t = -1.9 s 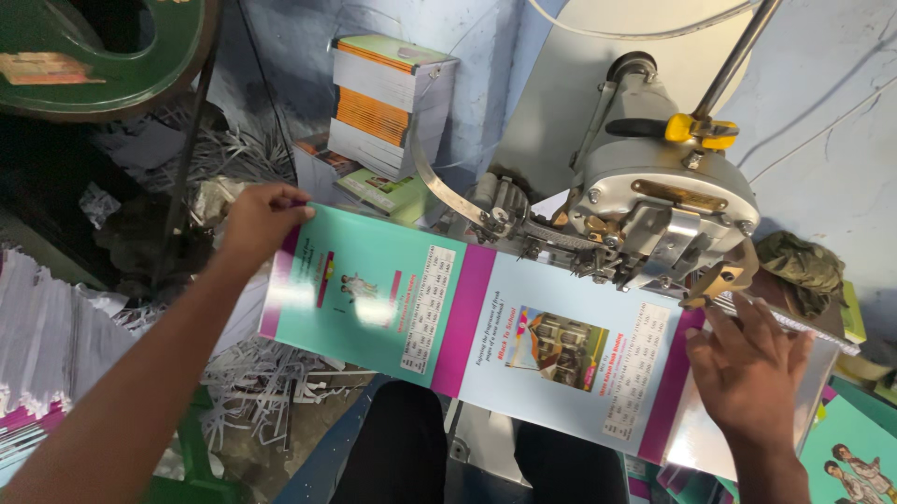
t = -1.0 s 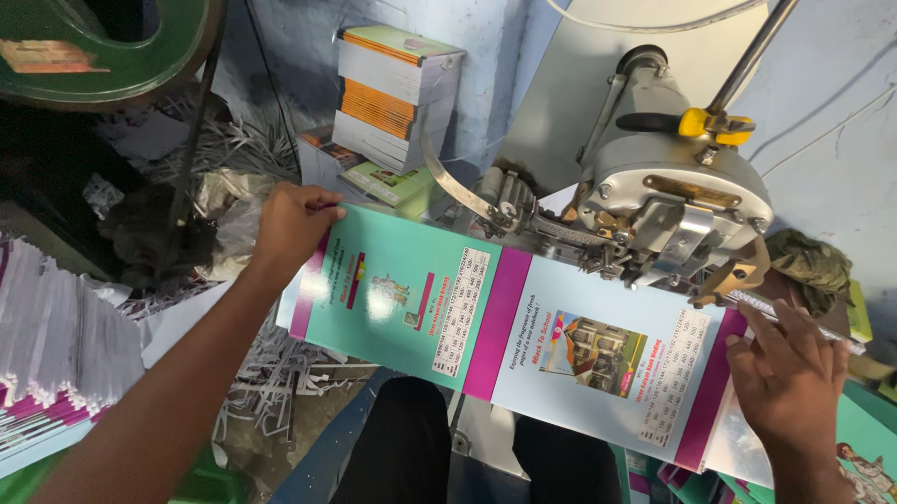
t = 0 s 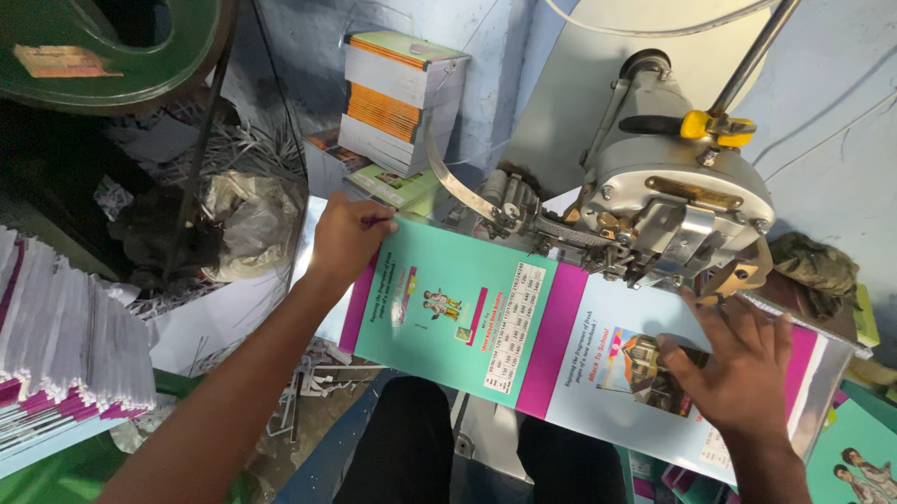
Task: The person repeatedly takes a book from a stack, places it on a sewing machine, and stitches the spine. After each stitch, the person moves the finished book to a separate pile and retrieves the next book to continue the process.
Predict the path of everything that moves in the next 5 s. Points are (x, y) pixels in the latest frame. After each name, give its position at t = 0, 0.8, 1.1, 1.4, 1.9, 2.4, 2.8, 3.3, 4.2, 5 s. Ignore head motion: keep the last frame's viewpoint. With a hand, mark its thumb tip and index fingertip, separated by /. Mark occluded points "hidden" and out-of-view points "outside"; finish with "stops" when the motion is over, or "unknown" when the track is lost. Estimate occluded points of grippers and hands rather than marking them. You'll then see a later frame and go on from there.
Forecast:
teal and light-blue book with magenta stripes: (552, 340) (574, 350) (606, 359) (629, 367) (638, 368) (662, 377) (685, 385) (714, 397) (765, 409) (800, 416)
left hand: (392, 229)/(388, 212) (398, 254)/(390, 234) (419, 263)/(422, 245) (440, 272)/(442, 250) (449, 276)/(451, 249) (468, 284)/(473, 262) (488, 288)/(496, 266) (512, 299)/(524, 276) (550, 320)/(565, 291) (569, 342)/(587, 306)
right hand: (661, 350)/(689, 299) (683, 347)/(721, 306) (659, 328)/(691, 295) (656, 334)/(670, 290) (665, 334)/(681, 291) (648, 334)/(670, 291) (656, 342)/(673, 294) (686, 352)/(703, 309) (641, 348)/(662, 293) (674, 358)/(700, 310)

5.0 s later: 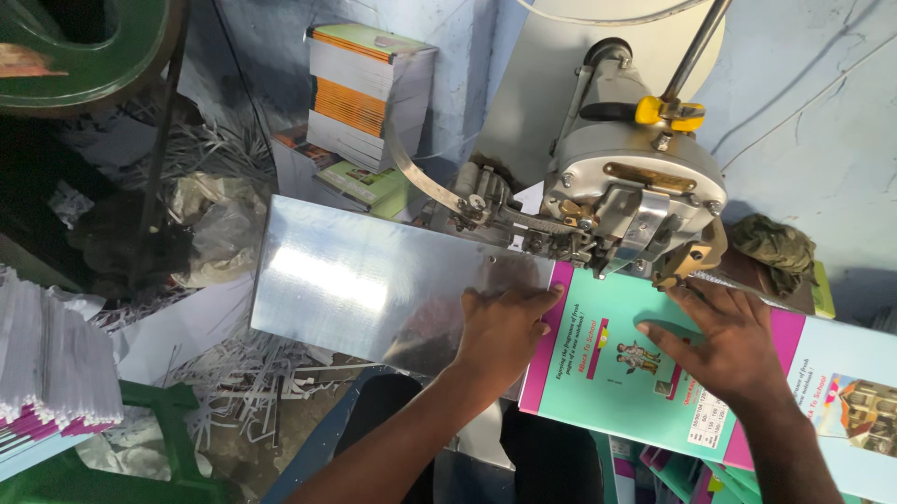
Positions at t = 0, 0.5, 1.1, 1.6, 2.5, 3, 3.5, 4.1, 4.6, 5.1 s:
teal and light-blue book with magenta stripes: (762, 388) (784, 401) (845, 420) outside outside outside stops
left hand: (544, 328)/(560, 292) (548, 332)/(565, 295) (592, 323)/(622, 296) (654, 366)/(680, 312) (664, 388)/(684, 329) (663, 387)/(685, 327) (665, 399)/(677, 340) (522, 337)/(523, 299) (446, 314)/(439, 280) (380, 309)/(368, 273)
right hand: (646, 339)/(670, 291) (735, 378)/(728, 296) (794, 389)/(789, 337) (893, 429)/outside outside outside (837, 405)/(865, 368) (609, 347)/(638, 302) (500, 316)/(505, 276) (412, 279)/(413, 234)

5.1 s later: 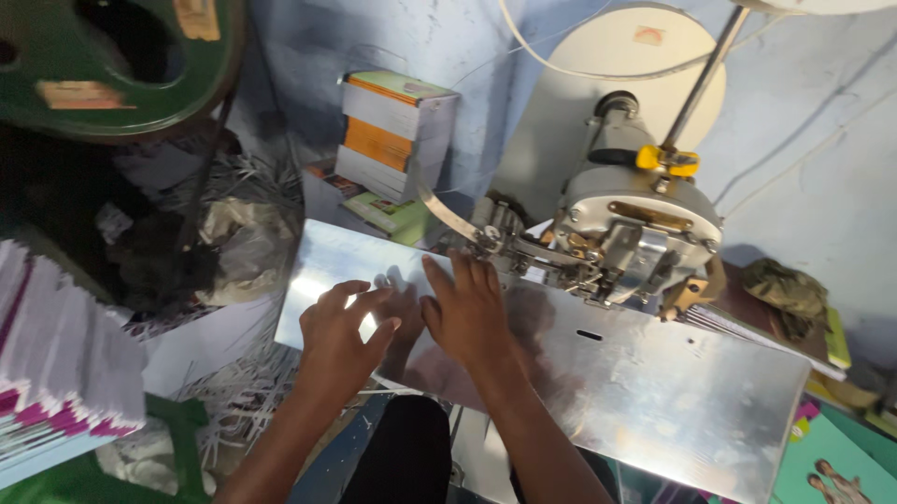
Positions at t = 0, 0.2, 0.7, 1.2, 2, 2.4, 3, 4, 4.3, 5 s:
left hand: (395, 325)/(386, 291) (345, 328)/(339, 290) (170, 321)/(140, 278) outside outside outside outside (65, 292)/(83, 282) (138, 345)/(134, 319) (104, 193)/(94, 152)
right hand: (426, 299)/(429, 257) (415, 297)/(420, 255) (416, 303)/(423, 263) (419, 305)/(429, 265) (425, 305)/(431, 267) (423, 309)/(431, 270) (421, 307)/(430, 268) (216, 273)/(211, 282) (167, 261)/(158, 268) (276, 278)/(274, 250)

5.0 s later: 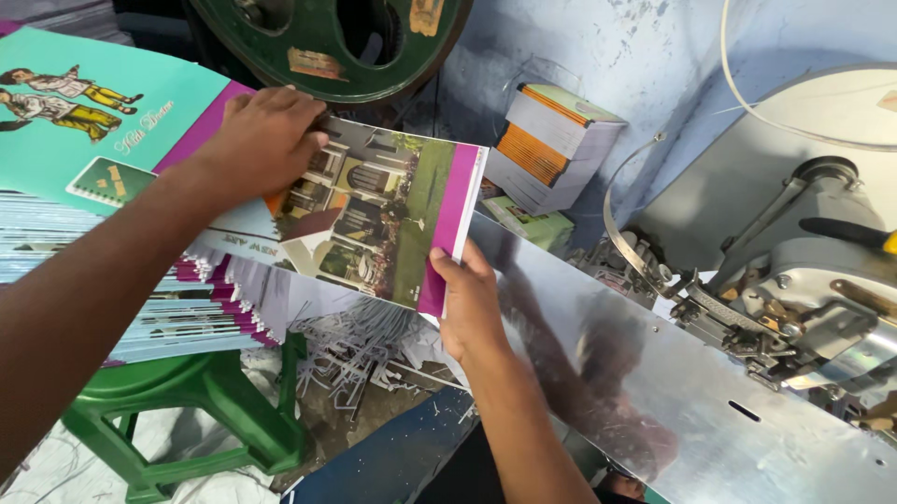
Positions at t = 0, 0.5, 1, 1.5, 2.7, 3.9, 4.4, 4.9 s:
teal and light-blue book with magenta stripes: (189, 151) (221, 170) (241, 188) (337, 228) (454, 320) (457, 326) (460, 289) (465, 262)
left hand: (322, 142)/(322, 105) (336, 149)/(330, 136) (346, 153)/(338, 137) (435, 201)/(427, 179) (328, 147)/(298, 134) (275, 139)/(287, 133) (289, 132)/(300, 127) (331, 113)/(337, 111)
right hand: (434, 254)/(435, 228) (443, 273)/(441, 247) (434, 298)/(429, 285) (516, 355)/(500, 346) (658, 475)/(650, 448) (692, 462)/(655, 444) (659, 406)/(630, 398) (683, 374)/(653, 342)

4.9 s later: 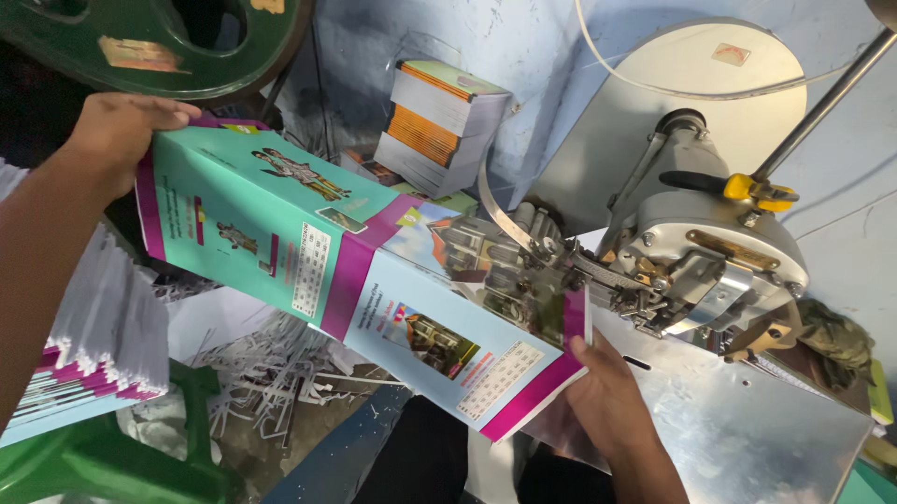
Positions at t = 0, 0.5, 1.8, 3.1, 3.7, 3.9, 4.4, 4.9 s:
teal and light-blue book with magenta stripes: (356, 263) (359, 266) (384, 288) (441, 316) (448, 317) (449, 318) (460, 325) (489, 339)
left hand: (182, 118)/(190, 115) (215, 118)/(227, 118) (263, 163)/(273, 167) (325, 189)/(331, 190) (329, 190)/(335, 191) (330, 191)/(336, 191) (343, 203)/(344, 195) (367, 216)/(368, 205)
right hand: (578, 340)/(553, 312) (583, 320)/(562, 317) (581, 329)/(584, 353) (641, 364)/(666, 330) (651, 368)/(675, 331) (652, 368)/(676, 330) (667, 379)/(696, 349) (703, 393)/(728, 359)

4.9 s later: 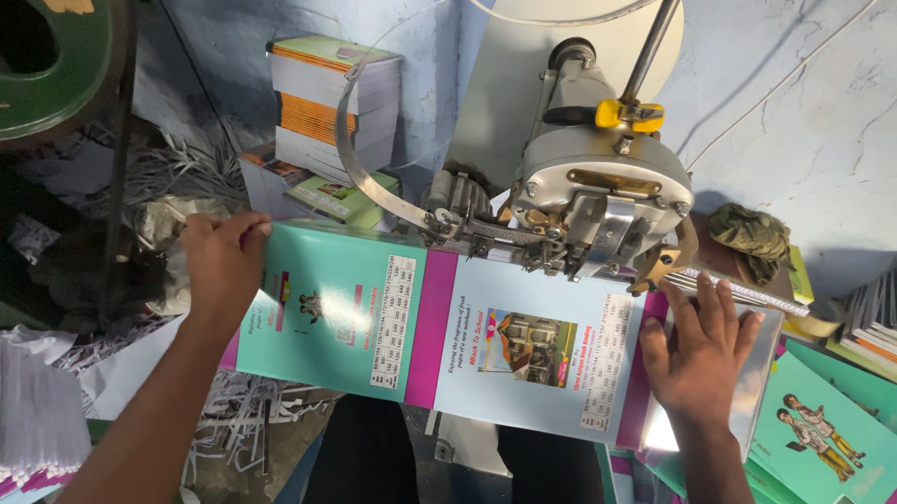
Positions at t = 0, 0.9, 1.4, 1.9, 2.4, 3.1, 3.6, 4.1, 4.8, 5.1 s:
teal and light-blue book with magenta stripes: (430, 329) (446, 330) (464, 334) (494, 339) (506, 340) (519, 345) (556, 353) (588, 358) (602, 360) (615, 362)
left hand: (267, 230)/(265, 217) (281, 231)/(281, 218) (297, 236)/(298, 224) (327, 244)/(328, 227) (340, 248)/(341, 229) (346, 281)/(337, 253) (383, 287)/(377, 255) (413, 297)/(409, 263) (427, 296)/(423, 263) (441, 298)/(439, 265)
right hand: (650, 328)/(667, 287) (653, 320)/(681, 285) (591, 309)/(620, 274) (622, 316)/(656, 291) (638, 314)/(669, 279) (641, 315)/(679, 280) (557, 313)/(608, 269) (589, 319)/(640, 280) (604, 319)/(653, 290) (601, 319)/(647, 284)

